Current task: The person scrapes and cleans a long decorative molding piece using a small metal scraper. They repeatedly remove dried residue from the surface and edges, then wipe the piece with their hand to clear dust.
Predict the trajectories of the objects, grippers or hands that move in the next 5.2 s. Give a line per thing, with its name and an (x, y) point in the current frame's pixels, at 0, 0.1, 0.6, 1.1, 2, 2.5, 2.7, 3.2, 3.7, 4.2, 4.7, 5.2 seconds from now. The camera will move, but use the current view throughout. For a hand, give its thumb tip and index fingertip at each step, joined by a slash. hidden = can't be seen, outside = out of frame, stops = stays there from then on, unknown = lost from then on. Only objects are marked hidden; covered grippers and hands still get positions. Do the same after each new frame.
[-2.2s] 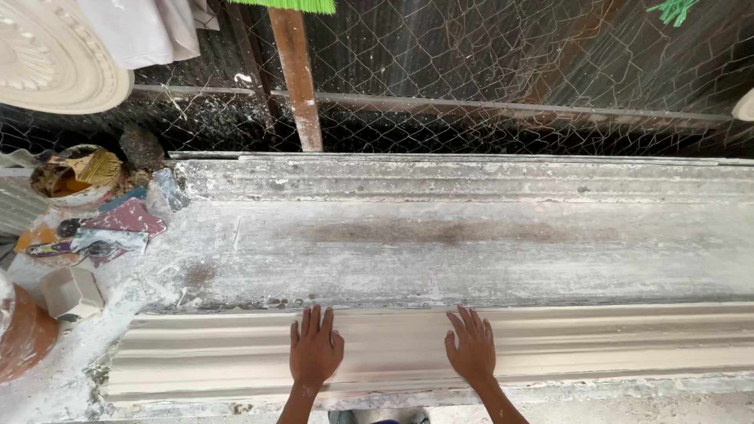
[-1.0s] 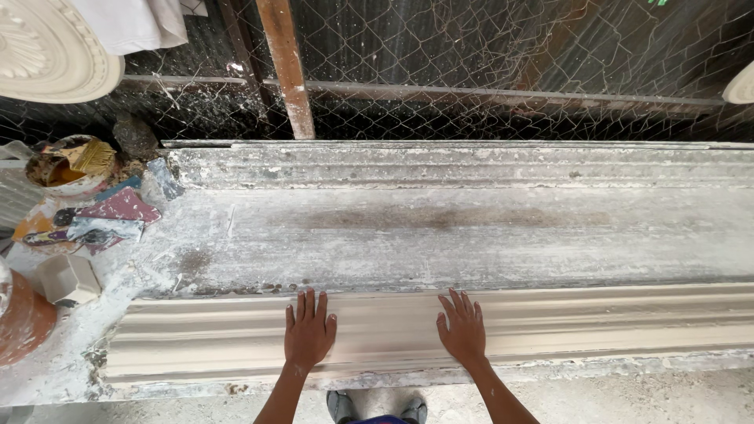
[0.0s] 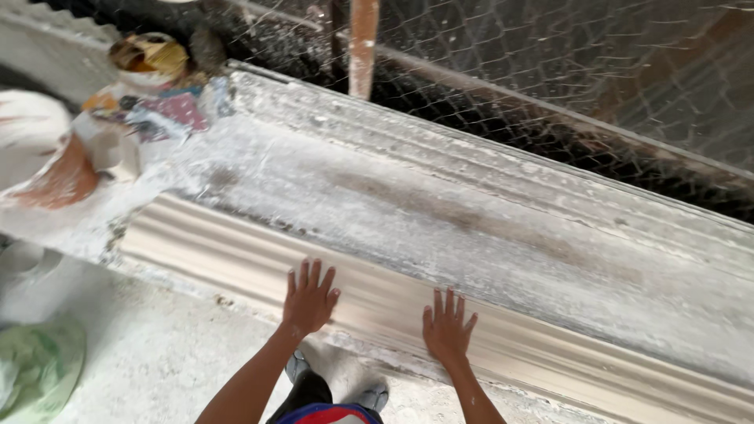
plaster-coated orange bucket: (40, 151) (40, 151) (40, 151) (40, 151) outside outside outside outside outside outside (37, 146) (37, 146)
small square white container: (115, 153) (115, 153) (115, 153) (115, 153) (119, 147) (120, 143) (45, 156) outside outside (23, 183) (42, 169) (42, 169)
green bag of plaster debris: hidden hidden hidden hidden (94, 246) (94, 246) (94, 246) (94, 246) (94, 246) (94, 246) (94, 246) (76, 244)
left hand: (335, 290)/(330, 267) (335, 292)/(328, 268) (204, 322)/(191, 294) (100, 331)/(110, 324) outside outside outside outside outside outside outside outside
right hand: (427, 309)/(438, 289) (426, 307)/(437, 288) (395, 299)/(415, 286) (219, 285)/(226, 264) (80, 181)/(106, 158) (63, 142)/(104, 123) outside/(27, 133) outside outside (74, 211)/(86, 200) outside (53, 181)/(70, 181)

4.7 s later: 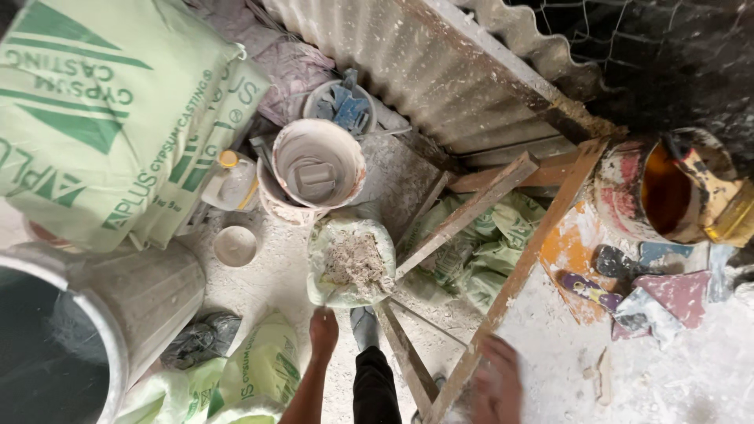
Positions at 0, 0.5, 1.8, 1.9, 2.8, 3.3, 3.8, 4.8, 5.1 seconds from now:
green bag of plaster debris: (351, 261) (355, 271) (359, 262) (363, 270) (399, 388) stops
small metal scraper with purple handle: (598, 296) (598, 296) (598, 296) (598, 296) (598, 296) (632, 276) outside (582, 399) (566, 399)
left hand: (326, 300)/(320, 295) (303, 272)/(301, 271) (325, 288)/(296, 286) (320, 271)/(289, 268) (508, 305)/(516, 288) (614, 272)/(616, 260) outside outside/(584, 421) outside/(575, 411)
right hand: (483, 368)/(485, 347) (383, 222)/(389, 215) (409, 254)/(422, 242) (402, 257)/(421, 233) outside outside outside outside outside

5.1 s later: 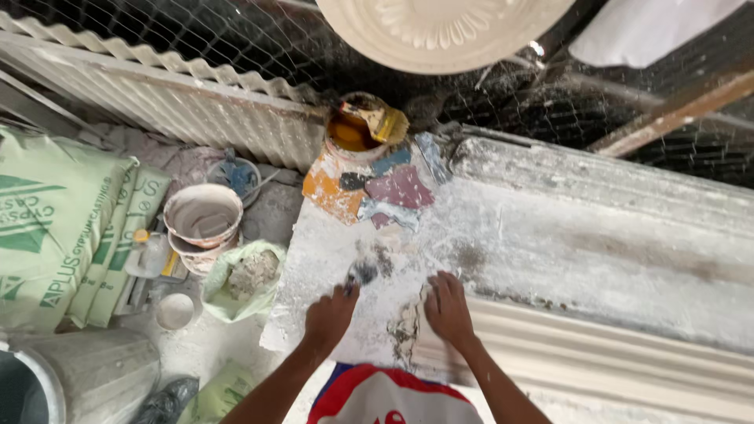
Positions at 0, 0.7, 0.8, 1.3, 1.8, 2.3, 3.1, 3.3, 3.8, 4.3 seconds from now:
small metal scraper with purple handle: (358, 277) (309, 331) (291, 333) (258, 339) (262, 343) (239, 348) (297, 377) (317, 388) (385, 414) (381, 407)
dried plaster scrap: (387, 249) (399, 268) (400, 269) (404, 268) (385, 277) hidden hidden hidden hidden hidden
left hand: (349, 294)/(358, 278) (309, 363)/(304, 345) (294, 364)/(287, 345) (267, 370)/(257, 352) (270, 375)/(264, 357) (253, 377)/(243, 362) (296, 405)/(295, 378) (324, 412)/(311, 387) outside/(373, 422) outside/(372, 411)
right hand: (429, 295)/(430, 279) (398, 274)/(395, 263) (402, 275)/(397, 266) (402, 269)/(402, 265) (386, 282)/(384, 273) (308, 291)/(314, 268) (383, 376)/(389, 373) (395, 373)/(392, 374) (395, 360)/(387, 363) (395, 360)/(387, 362)

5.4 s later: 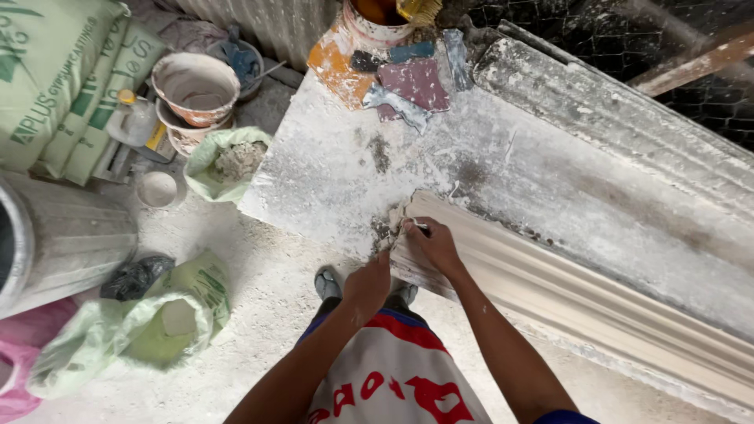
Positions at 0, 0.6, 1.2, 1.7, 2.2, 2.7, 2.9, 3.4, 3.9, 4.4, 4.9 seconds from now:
small metal scraper with purple handle: (390, 243) (394, 242) (402, 247) (405, 238) (396, 248) (394, 246) (393, 245) (391, 242) (387, 243) (392, 240) (391, 247)
right hand: (409, 223)/(411, 221) (416, 223)/(423, 221) (416, 229)/(411, 221) (425, 223)/(412, 211) (415, 235)/(409, 232) (412, 234)/(410, 224) (414, 229)/(412, 222) (417, 225)/(418, 215) (414, 231)/(401, 219) (418, 231)/(414, 217) (420, 228)/(415, 218)

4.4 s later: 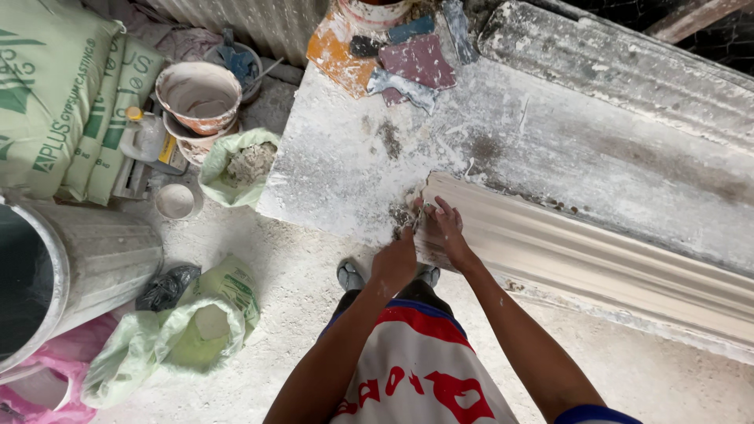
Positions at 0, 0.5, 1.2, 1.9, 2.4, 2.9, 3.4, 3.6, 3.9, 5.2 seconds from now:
small metal scraper with purple handle: (415, 224) (415, 231) (412, 230) (416, 230) (421, 226) (424, 212) (426, 224) (427, 218) (428, 212) (426, 211)
left hand: (408, 253)/(406, 235) (408, 258)/(407, 239) (405, 256)/(403, 241) (404, 246)/(410, 230) (407, 245)/(408, 230) (420, 224)/(417, 225) (417, 241)/(416, 232) (419, 238)/(416, 232) (422, 223)/(417, 227) (416, 228)/(414, 225)
right hand: (441, 212)/(434, 199) (442, 209)/(435, 200) (436, 212)/(432, 204) (439, 220)/(450, 216) (440, 212)/(441, 207) (438, 206)/(441, 200) stops

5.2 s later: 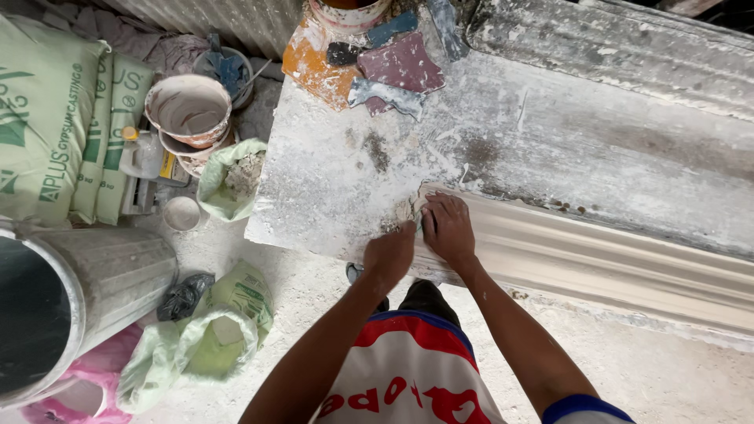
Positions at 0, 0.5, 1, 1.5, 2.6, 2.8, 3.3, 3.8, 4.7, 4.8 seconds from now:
small metal scraper with purple handle: (413, 221) (403, 234) (406, 236) (409, 233) (410, 236) (404, 237) (406, 239) (409, 223) (416, 224) (405, 223)
left hand: (403, 241)/(401, 237) (392, 254)/(390, 242) (392, 254)/(393, 238) (394, 254)/(396, 238) (412, 242)/(403, 243) (399, 246)/(396, 238) (399, 257)/(397, 249) (410, 239)/(404, 234) (416, 227)/(411, 220) (404, 229)/(401, 223)
right hand: (425, 212)/(427, 209) (416, 231)/(421, 223) (424, 235)/(426, 226) (425, 230)/(429, 227) (420, 241)/(424, 242) (421, 242)/(424, 243) (421, 244)/(426, 241) (422, 242)/(427, 238) (417, 253)/(423, 223) (417, 251)/(422, 222)

